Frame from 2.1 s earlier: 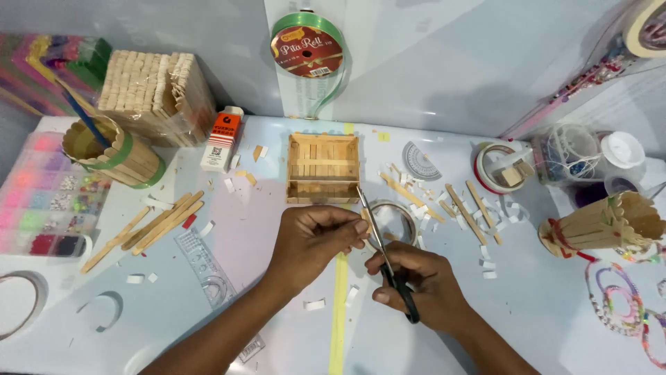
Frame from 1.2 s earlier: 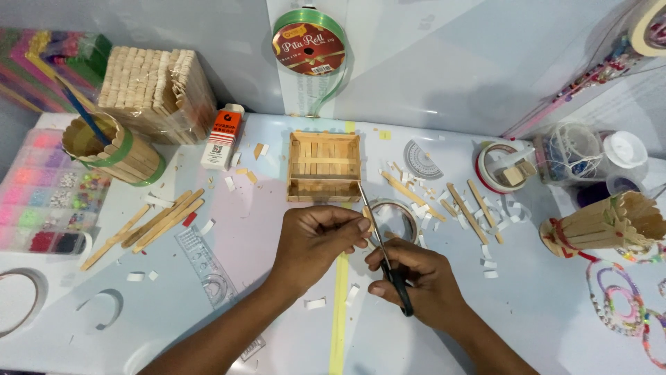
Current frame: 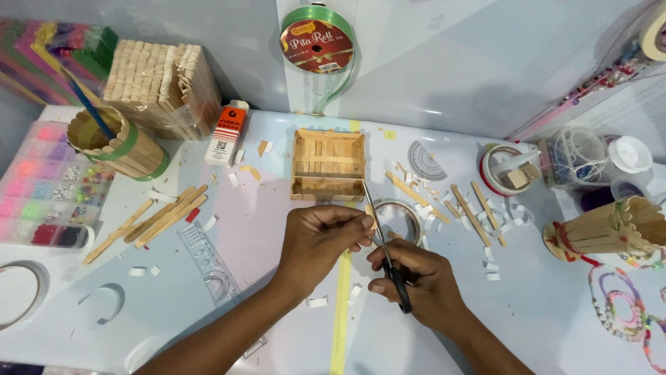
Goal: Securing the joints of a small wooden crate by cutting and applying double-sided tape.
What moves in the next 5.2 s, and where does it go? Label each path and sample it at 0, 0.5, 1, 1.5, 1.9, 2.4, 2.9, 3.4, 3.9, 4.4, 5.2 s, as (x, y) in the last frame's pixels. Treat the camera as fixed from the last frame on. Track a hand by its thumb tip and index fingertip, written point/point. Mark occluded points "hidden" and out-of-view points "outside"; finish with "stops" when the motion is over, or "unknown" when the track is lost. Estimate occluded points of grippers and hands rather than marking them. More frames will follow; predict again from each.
black-handled scissors: (385, 251) (385, 251) (377, 246) (372, 242) (373, 238) (381, 242) (384, 245) (379, 246) (377, 245) (374, 241) (374, 240)
small taped wooden stick piece: (368, 213) (369, 213) (361, 212) (354, 210) (355, 213) stops
left hand: (370, 221)/(371, 221) (370, 221)/(372, 219) (357, 207)/(359, 212) (352, 202)/(353, 204) (351, 204)/(353, 207) (357, 210)/(356, 213) (358, 211)/(358, 213) (356, 207)/(358, 209) stops
right hand: (369, 285)/(372, 267) (370, 283)/(371, 264) (359, 278)/(364, 263) (355, 274)/(357, 254) (357, 271)/(357, 250) (372, 275)/(360, 253) (375, 278)/(365, 259) (366, 283)/(361, 254) (362, 282)/(358, 253) (358, 278)/(357, 252) (357, 278)/(360, 257)

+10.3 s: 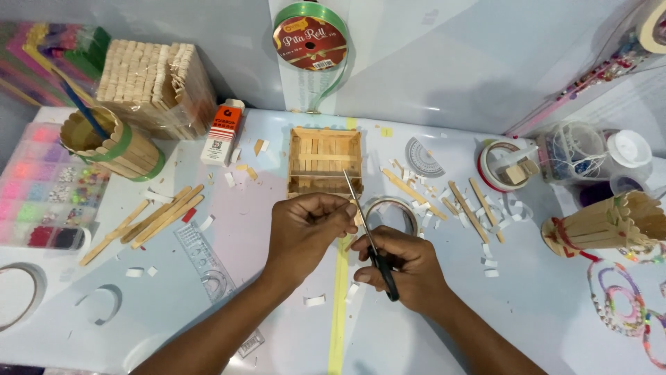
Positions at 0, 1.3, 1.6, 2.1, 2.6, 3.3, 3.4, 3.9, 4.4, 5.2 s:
black-handled scissors: (370, 240) (396, 229) (391, 228) (388, 228) (423, 215) (391, 225) (390, 226) (430, 216) (438, 233) (407, 228)
small taped wooden stick piece: (357, 218) (329, 243) stops
left hand: (354, 208)/(355, 211) (321, 192)/(331, 197) (375, 240)/(378, 232) (359, 226)/(364, 233) (326, 185)/(334, 193) (356, 218)/(361, 221) (358, 220)/(358, 223) (361, 228)/(353, 225) (408, 317)/(405, 304) (397, 236)/(399, 225)
right hand: (354, 279)/(354, 249) (399, 222)/(395, 203) (402, 218)/(389, 214) (395, 221)/(382, 207) (428, 208)/(428, 194) (411, 225)/(389, 206) (404, 223)/(387, 208) (444, 214)/(436, 197) (459, 230)/(442, 216) (414, 230)/(402, 209)

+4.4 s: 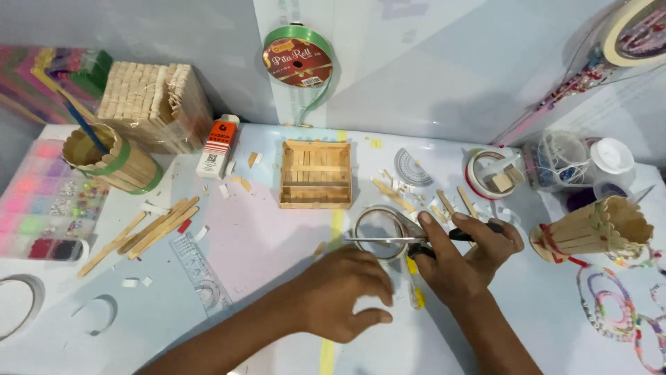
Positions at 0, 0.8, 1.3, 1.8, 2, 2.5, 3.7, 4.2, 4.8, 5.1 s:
black-handled scissors: (421, 239) (393, 235) (400, 233) (392, 235) (406, 214) (396, 217) (426, 216) (420, 218) (410, 211) (410, 211)
small taped wooden stick piece: (319, 249) (319, 249) (319, 249) (319, 249) (319, 249) hidden (313, 252) (318, 250) (339, 220) (345, 222)
yellow and clear utility knife: (414, 278) (414, 278) (414, 278) (414, 278) (414, 278) (414, 278) (414, 278) (414, 278) (413, 239) (399, 228)
left hand: (392, 320)/(390, 308) (377, 241)/(379, 230) (358, 228)/(353, 232) (373, 237)/(376, 237) (333, 209)/(343, 209) (311, 248)/(317, 228) (301, 256)/(301, 260) (302, 255)/(307, 251) (331, 229)/(337, 221) (340, 232)/(343, 228)
right hand: (441, 235)/(424, 222) (399, 236)/(385, 215) (413, 229)/(396, 216) (404, 232)/(394, 224) (425, 209)/(423, 198) (415, 240)/(431, 219) (425, 239)/(442, 223) (436, 244)/(440, 231) (422, 252)/(433, 243) (416, 239)/(415, 230)

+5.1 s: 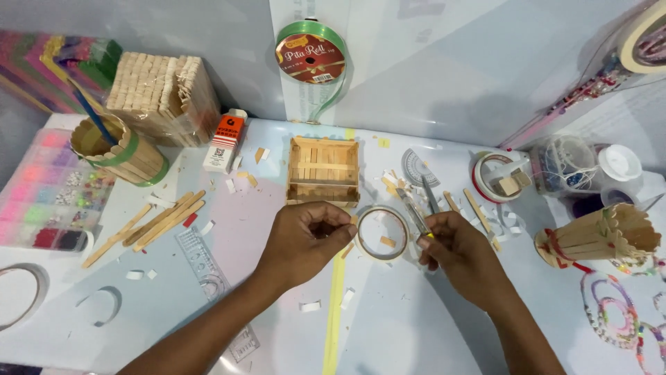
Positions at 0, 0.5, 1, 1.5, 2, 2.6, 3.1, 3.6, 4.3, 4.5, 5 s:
small taped wooden stick piece: (354, 221) (354, 218) (362, 229) (362, 234) (360, 232) (358, 233) (359, 234) (358, 233) (345, 233) (342, 212) (334, 204)
yellow and clear utility knife: (423, 229) (412, 233) (390, 223) (384, 224) (381, 226) (379, 229) (381, 232) (377, 232) (358, 242) (359, 234) (371, 223)
left hand: (349, 231)/(352, 227) (355, 227)/(353, 227) (358, 240)/(362, 236) (358, 234)/(361, 233) (358, 229)/(359, 229) (354, 230)/(357, 234) (355, 231)/(356, 237) (356, 229)/(355, 241) (354, 230)/(357, 226) (339, 219)/(350, 219) (327, 213)/(338, 210)
right hand: (423, 240)/(422, 231) (393, 243)/(396, 243) (368, 235)/(366, 235) (366, 235)/(364, 239) (361, 234)/(360, 240) (365, 235)/(365, 247) (364, 233)/(364, 249) (366, 239)/(393, 258) (359, 242)/(362, 242) (364, 252)/(349, 234) (384, 245)/(371, 216)

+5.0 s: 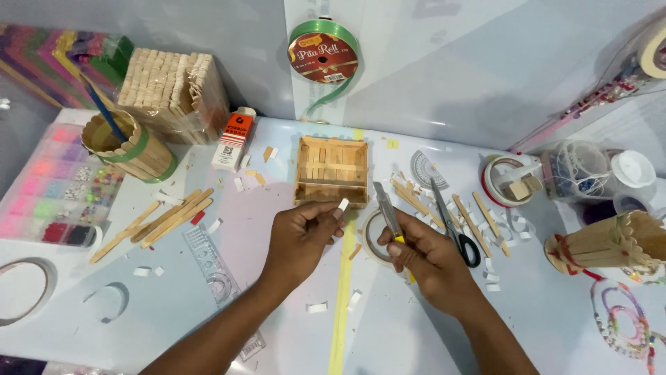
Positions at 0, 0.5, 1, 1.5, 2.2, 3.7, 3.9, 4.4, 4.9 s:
small taped wooden stick piece: (343, 205) (357, 215) (358, 223) (355, 216) (354, 219) (369, 234) (372, 242) (364, 222) (360, 217)
yellow and clear utility knife: (394, 229) (381, 235) (391, 222) (380, 234) (389, 232) (402, 231) (408, 228) (397, 228) (377, 233)
left hand: (337, 215)/(347, 212) (351, 226)/(360, 218) (356, 234)/(361, 224) (350, 228)/(357, 227) (349, 230)/(356, 225) (363, 232)/(367, 230) (367, 244)/(369, 244) (353, 228)/(361, 230) (352, 225)/(359, 227)
right hand: (393, 248)/(381, 218) (380, 245)/(368, 228) (394, 227)/(381, 219) (381, 241)/(375, 226) (383, 230)/(372, 221) (379, 243)/(381, 241) (386, 238)/(385, 242) (394, 227)/(377, 228) (376, 234)/(363, 218)

